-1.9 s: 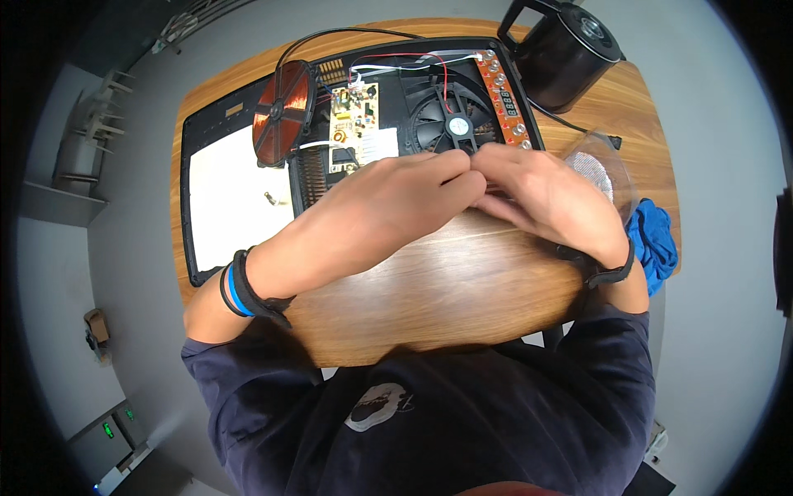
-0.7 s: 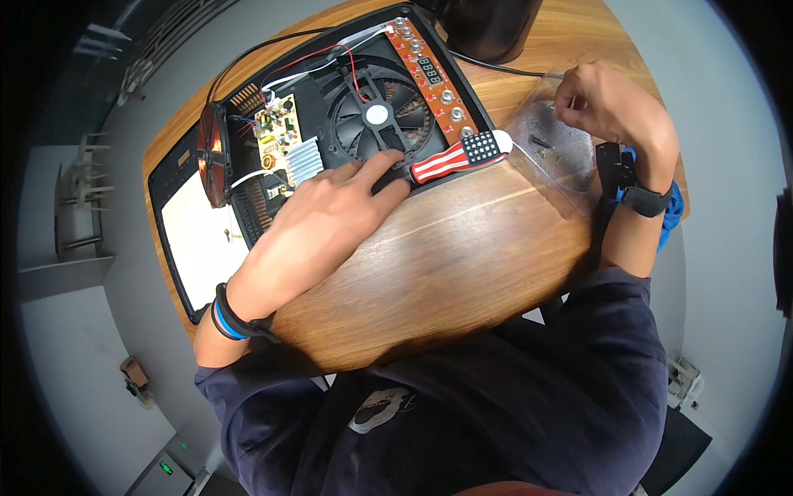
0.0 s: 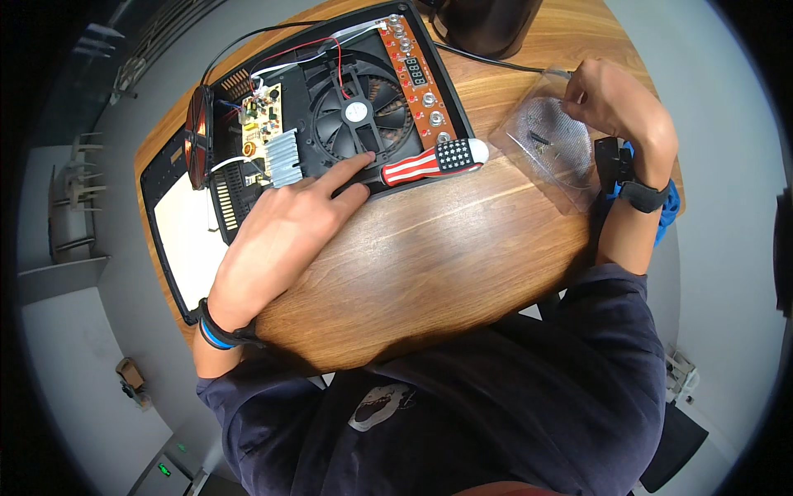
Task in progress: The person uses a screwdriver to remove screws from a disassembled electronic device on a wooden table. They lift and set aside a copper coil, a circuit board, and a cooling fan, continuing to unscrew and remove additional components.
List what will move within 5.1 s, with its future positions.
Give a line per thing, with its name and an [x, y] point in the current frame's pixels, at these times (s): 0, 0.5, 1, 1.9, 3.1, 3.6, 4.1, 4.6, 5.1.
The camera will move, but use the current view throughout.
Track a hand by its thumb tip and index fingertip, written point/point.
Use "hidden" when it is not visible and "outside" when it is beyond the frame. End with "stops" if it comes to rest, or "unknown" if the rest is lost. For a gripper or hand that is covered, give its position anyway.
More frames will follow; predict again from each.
screwdriver with stars-and-stripes handle: [421, 165] [421, 165] [442, 141] [511, 83] [476, 91] [490, 90] [483, 91] [478, 96] [476, 101]
left hand: [340, 212]/[350, 196] [320, 222]/[330, 199] [339, 202]/[350, 151] [380, 196]/[413, 170] [381, 179]/[422, 136] [383, 176]/[423, 136] [389, 174]/[426, 137] [378, 184]/[416, 135] [381, 181]/[416, 133]
right hand: [573, 101]/[572, 97] [514, 115]/[511, 80] [490, 144]/[472, 107] [578, 47]/[541, 9] [515, 49]/[495, 16] [550, 55]/[515, 32] [555, 64]/[506, 47] [551, 64]/[505, 51] [563, 72]/[504, 58]

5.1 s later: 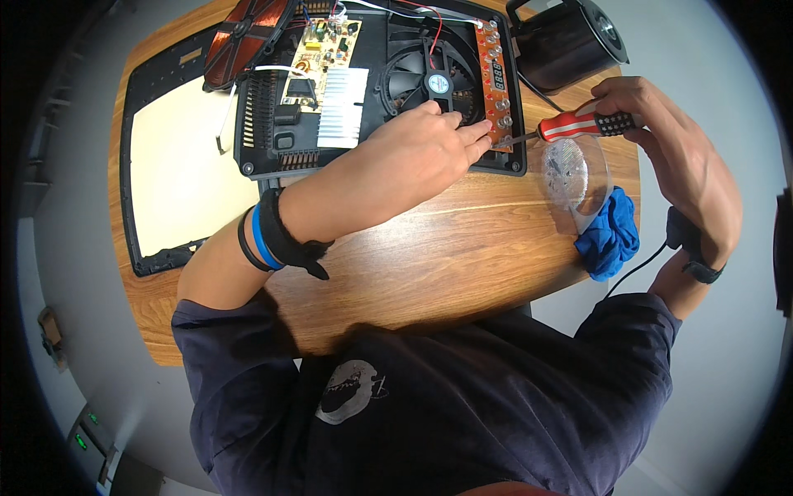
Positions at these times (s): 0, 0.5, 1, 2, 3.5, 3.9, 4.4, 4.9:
screwdriver with stars-and-stripes handle: [574, 125] [571, 126] [564, 119] [549, 114] [568, 118] [567, 107] stops
right hand: [628, 132]/[603, 106] [626, 135]/[599, 110] [599, 134]/[581, 103] [559, 133]/[579, 101] [571, 122]/[577, 92] [578, 97]/[574, 70] [579, 104]/[581, 82] [588, 111]/[584, 85]

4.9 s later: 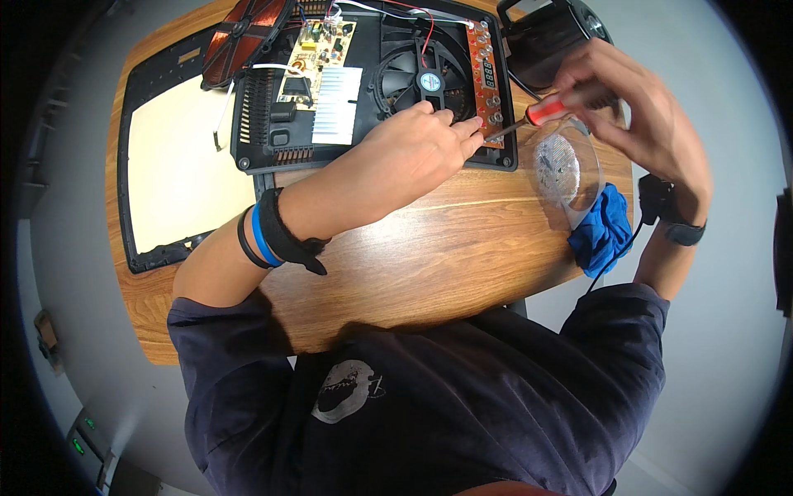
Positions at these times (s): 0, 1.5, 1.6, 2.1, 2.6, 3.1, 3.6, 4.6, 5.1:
screwdriver with stars-and-stripes handle: [558, 105] [567, 133] [570, 132] [587, 135] [542, 121] [516, 154] [516, 152] stops
left hand: [434, 148]/[476, 124] [470, 152]/[480, 127] [470, 147]/[484, 128] [483, 144]/[483, 130] [485, 120]/[485, 108] [460, 137]/[447, 124] [462, 138]/[450, 117] [390, 176]/[405, 144] [384, 175]/[400, 147]
right hand: [576, 105]/[572, 81] [586, 146]/[586, 130] [588, 147]/[589, 132] [602, 156]/[605, 139] [553, 150]/[547, 127] [509, 174]/[520, 134] [474, 147]/[466, 125] [575, 145]/[575, 136] [578, 152]/[577, 144]

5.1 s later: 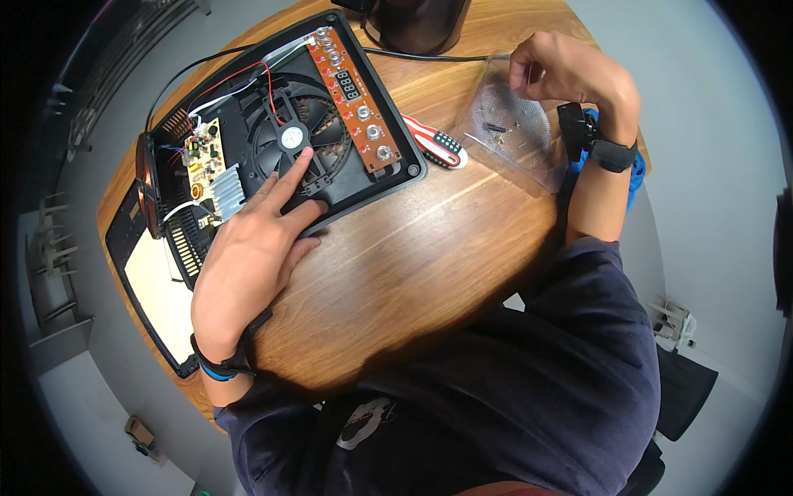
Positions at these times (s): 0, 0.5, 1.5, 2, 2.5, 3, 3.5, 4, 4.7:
screwdriver with stars-and-stripes handle: [426, 138] [426, 138] [423, 83] outside outside outside outside outside outside
left hand: [307, 243]/[308, 210] [313, 242]/[315, 209] [299, 236]/[287, 180] [330, 202]/[328, 133] [362, 197]/[366, 137] unknown
right hand: [528, 92]/[524, 83] [489, 84]/[499, 71] [447, 97]/[446, 68] outside outside outside outside outside outside

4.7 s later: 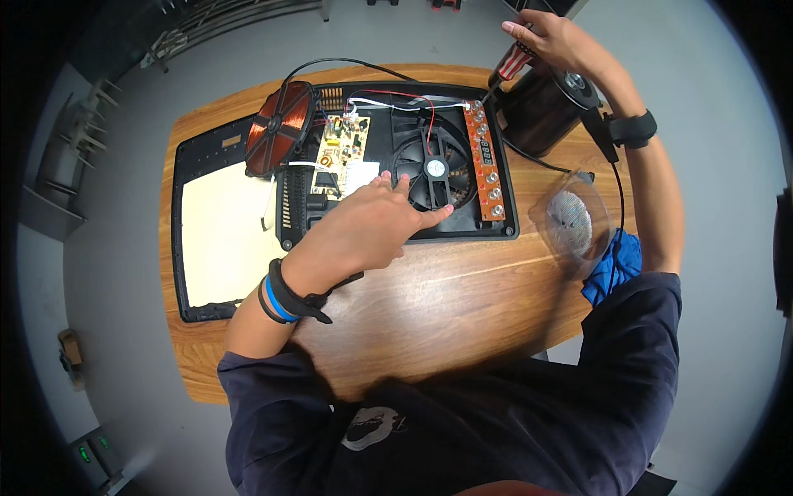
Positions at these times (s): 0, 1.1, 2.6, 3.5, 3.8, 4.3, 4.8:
screwdriver with stars-and-stripes handle: [513, 61] [518, 63] [516, 62] [513, 62] [516, 64] [533, 82] [533, 173]
right hand: [509, 32]/[522, 33] [518, 59]/[514, 45] [505, 45]/[510, 30] [521, 60]/[507, 38] [522, 62]/[511, 42] [540, 90]/[544, 70] [539, 198]/[531, 164]

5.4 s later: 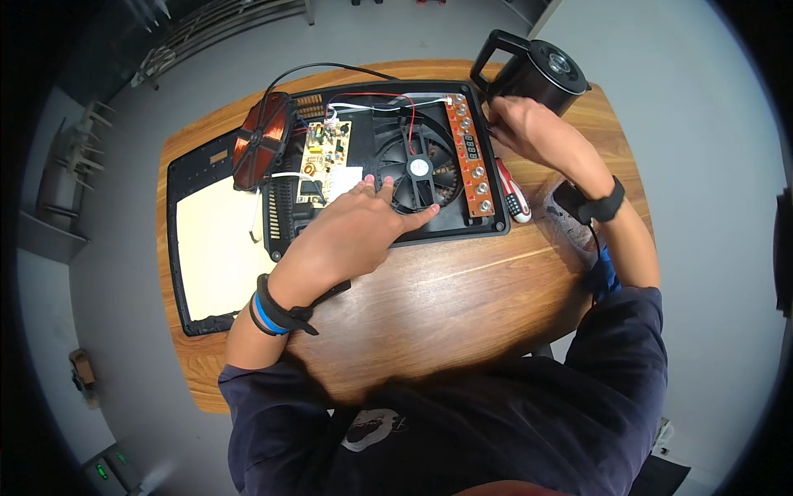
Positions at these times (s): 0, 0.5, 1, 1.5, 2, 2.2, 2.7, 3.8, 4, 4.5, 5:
left hand: [382, 245]/[438, 205] [387, 240]/[440, 204] [384, 235]/[440, 204] [386, 236]/[440, 203] [385, 234]/[440, 204] [384, 232]/[440, 203] [386, 228]/[441, 203] [386, 225]/[439, 203] stops
right hand: [496, 133]/[497, 121] [470, 97]/[471, 89] [468, 93]/[472, 87] [466, 94]/[470, 86] [471, 99]/[463, 82] [470, 96]/[463, 79] [469, 93]/[465, 77] [467, 95]/[460, 93] [467, 97]/[461, 95] stops

